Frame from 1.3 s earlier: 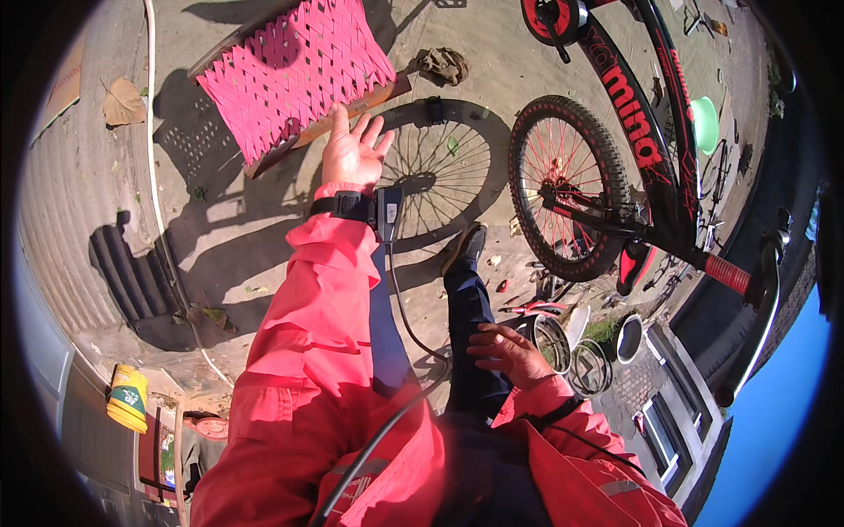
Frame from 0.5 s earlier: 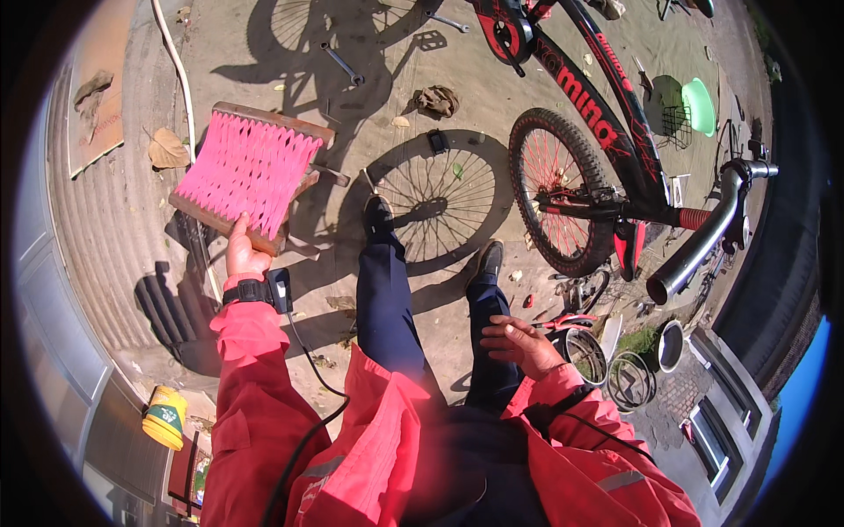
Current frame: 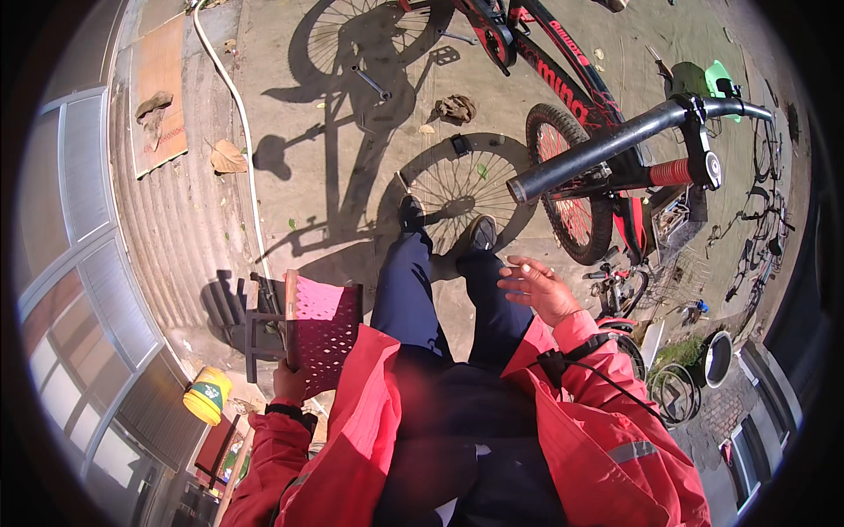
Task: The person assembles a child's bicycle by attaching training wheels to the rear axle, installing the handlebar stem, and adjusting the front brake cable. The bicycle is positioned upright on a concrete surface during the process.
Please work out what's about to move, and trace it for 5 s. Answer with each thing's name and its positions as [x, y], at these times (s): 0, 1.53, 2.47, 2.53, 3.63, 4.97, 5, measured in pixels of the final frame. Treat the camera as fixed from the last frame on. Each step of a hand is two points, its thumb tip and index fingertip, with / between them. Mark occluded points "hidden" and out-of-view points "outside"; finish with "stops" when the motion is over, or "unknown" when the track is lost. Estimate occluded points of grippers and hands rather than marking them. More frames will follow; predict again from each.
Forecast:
folding wooden stool with pink woven seat: [314, 329] [363, 291] [365, 273] stops
black and red child's bicycle: [570, 95] [570, 95] [570, 95] [570, 95] [570, 95] [622, 84] [624, 85]
left hand: [306, 365]/[296, 361] [319, 219]/[321, 213] [289, 244]/[291, 236] [276, 253]/[279, 244] [318, 206]/[325, 198] [603, 28]/[653, 27] [619, 26]/[672, 33]
right hand: [526, 265]/[510, 258] [409, 200]/[414, 203] [430, 227]/[433, 229] [432, 233]/[435, 234] [456, 245]/[457, 244] [633, 267]/[628, 258] [635, 271]/[631, 258]

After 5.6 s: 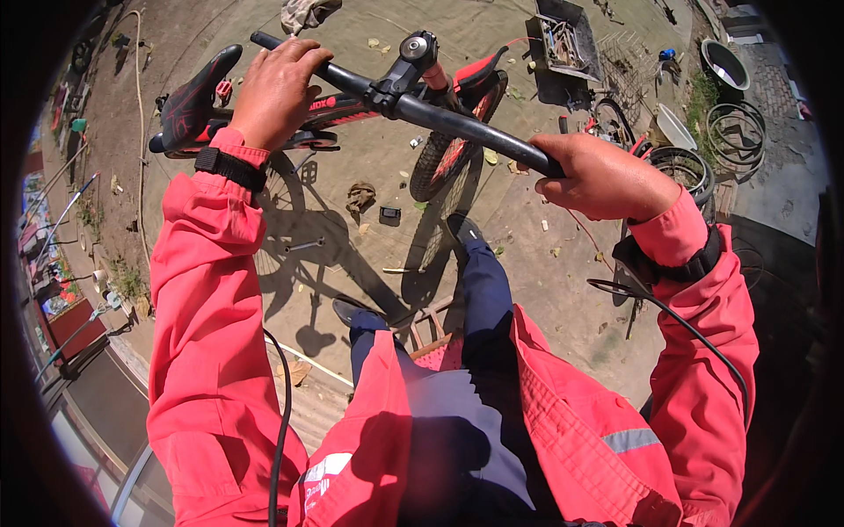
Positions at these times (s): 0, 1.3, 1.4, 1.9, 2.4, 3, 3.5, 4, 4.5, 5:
black and red child's bicycle: [363, 108] [370, 130] [372, 129] [370, 124] [369, 123] [368, 117] [365, 115] [361, 110] stops
left hand: [307, 84]/[326, 54] [424, 231]/[419, 231] [437, 228]/[434, 230] [487, 202]/[483, 211] [505, 170]/[506, 186] [506, 161]/[506, 172] [451, 184]/[466, 188] [442, 202]/[461, 208] stops
right hand: [546, 184]/[536, 168] [552, 18]/outside [542, 17]/outside [562, 145]/[573, 114] [500, 245]/[490, 223] [485, 291]/[465, 285] [479, 289]/[458, 282] [474, 271]/[450, 264] [471, 269]/[447, 264] [465, 273]/[441, 266]

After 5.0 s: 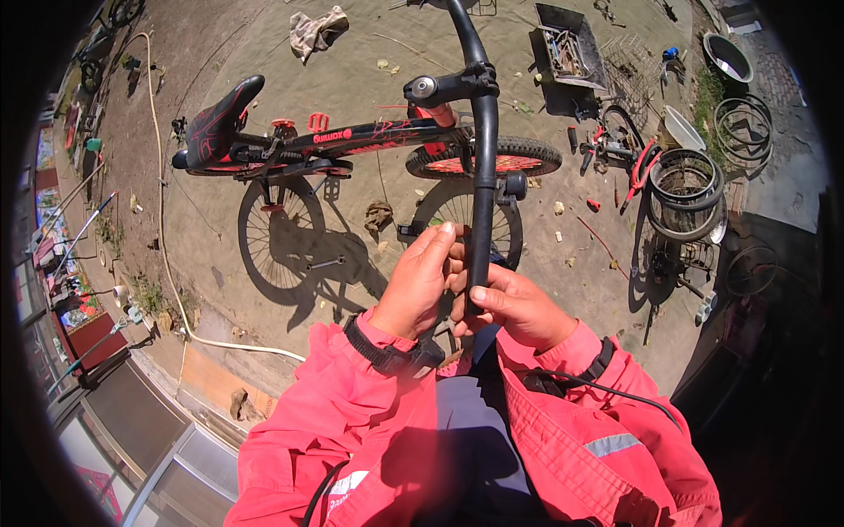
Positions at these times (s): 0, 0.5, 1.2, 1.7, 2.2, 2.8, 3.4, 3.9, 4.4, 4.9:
folding wooden stool with pink woven seat: [455, 360] [455, 360] [455, 360] [455, 360] [451, 370] [452, 351] [437, 316] hidden hidden hidden
left hand: [444, 225]/[467, 231] [420, 264]/[439, 272] [403, 349]/[416, 353] [385, 323]/[396, 323] [385, 319]/[398, 318] [374, 291]/[385, 289] [357, 260]/[366, 256] [355, 260]/[363, 256] [357, 277]/[365, 272] [376, 245]/[386, 239]
right hand: [473, 289]/[452, 283] [476, 328]/[450, 308] [439, 340]/[444, 343] [456, 336]/[461, 316] [465, 357]/[463, 355] [448, 356]/[448, 352] [440, 338]/[438, 333] [445, 316]/[439, 307] [473, 281]/[464, 264] [496, 193]/[494, 182]

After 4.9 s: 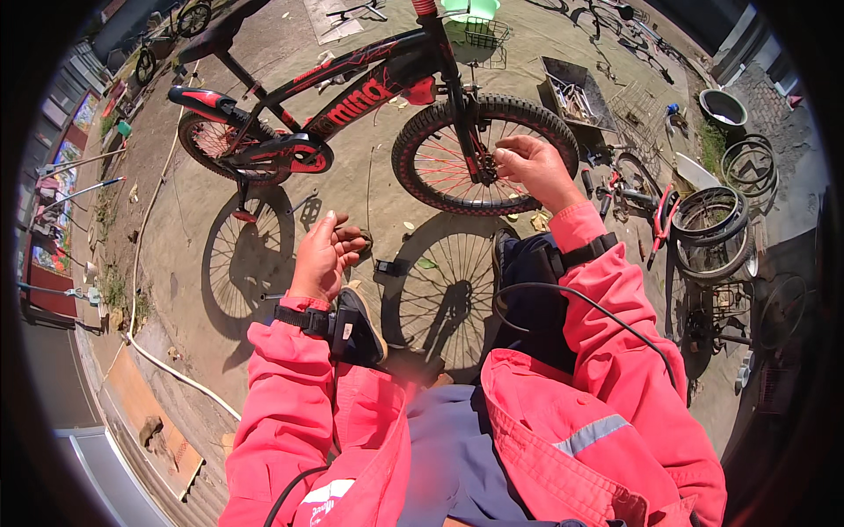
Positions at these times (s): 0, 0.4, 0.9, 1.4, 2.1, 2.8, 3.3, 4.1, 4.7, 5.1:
black and red child's bicycle: [363, 97] [363, 97] [363, 97] [369, 90] [366, 91] [368, 90] [372, 88] stops
left hand: [327, 215]/[344, 218] [367, 192]/[378, 200] [466, 100]/[462, 110] [465, 106]/[462, 111] [457, 112]/[446, 116] [459, 108]/[451, 122] [460, 107]/[454, 120] [469, 96]/[472, 112] [464, 101]/[469, 113] [459, 105]/[463, 117]
right hand: [497, 152]/[495, 147] [474, 135]/[488, 133] [469, 132]/[468, 137] [470, 131]/[469, 127] stops

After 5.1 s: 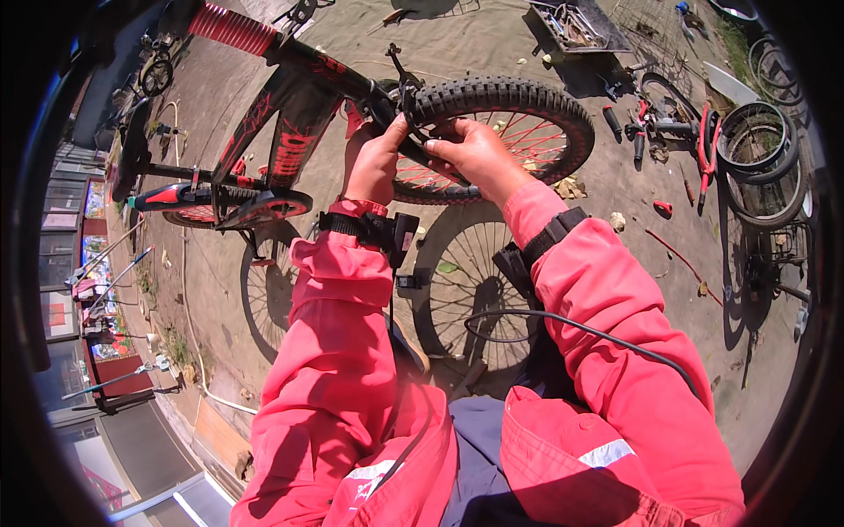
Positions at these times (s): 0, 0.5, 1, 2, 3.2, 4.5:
black and red child's bicycle: [298, 126] [299, 124] [297, 127] [292, 145] stops
left hand: [401, 113]/[418, 119] [402, 124]/[404, 133] [404, 132]/[403, 133] [362, 256]/[361, 250] [382, 267]/[376, 258] [383, 268]/[378, 260]
right hand: [426, 145]/[426, 137] [428, 142]/[427, 131] [426, 147]/[433, 131] [421, 135]/[426, 48] [412, 118]/[411, 41] [388, 34]/[424, 57]

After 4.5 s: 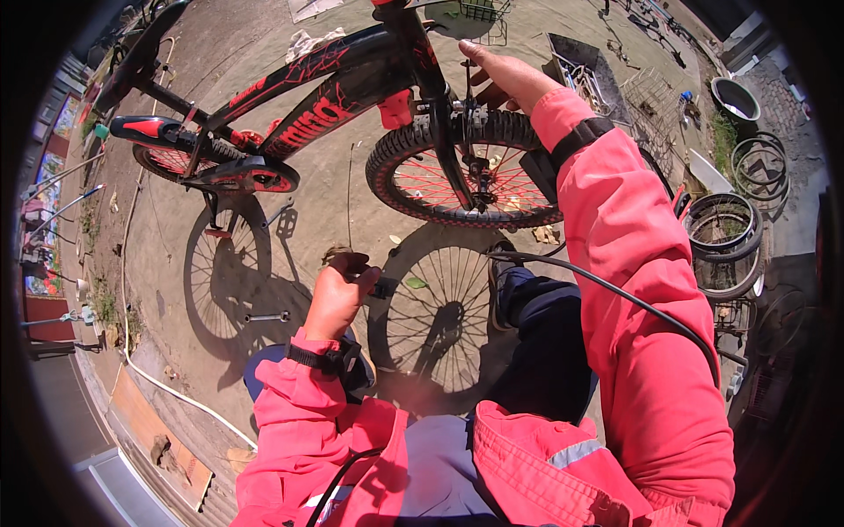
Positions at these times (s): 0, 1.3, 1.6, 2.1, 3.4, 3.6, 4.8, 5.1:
left hand: [375, 271]/[366, 261] [377, 273]/[368, 262] [376, 274]/[366, 262] [379, 272]/[369, 262] [380, 273]/[370, 264] [380, 273]/[370, 264] [363, 211]/[367, 211] [370, 130]/[379, 132]
right hand: [460, 43]/[470, 76] [460, 50]/[467, 67] [460, 49]/[471, 75] [461, 51]/[472, 79] [460, 50]/[467, 63] [461, 50]/[468, 65] [490, 110]/[512, 87] [501, 126]/[524, 103]

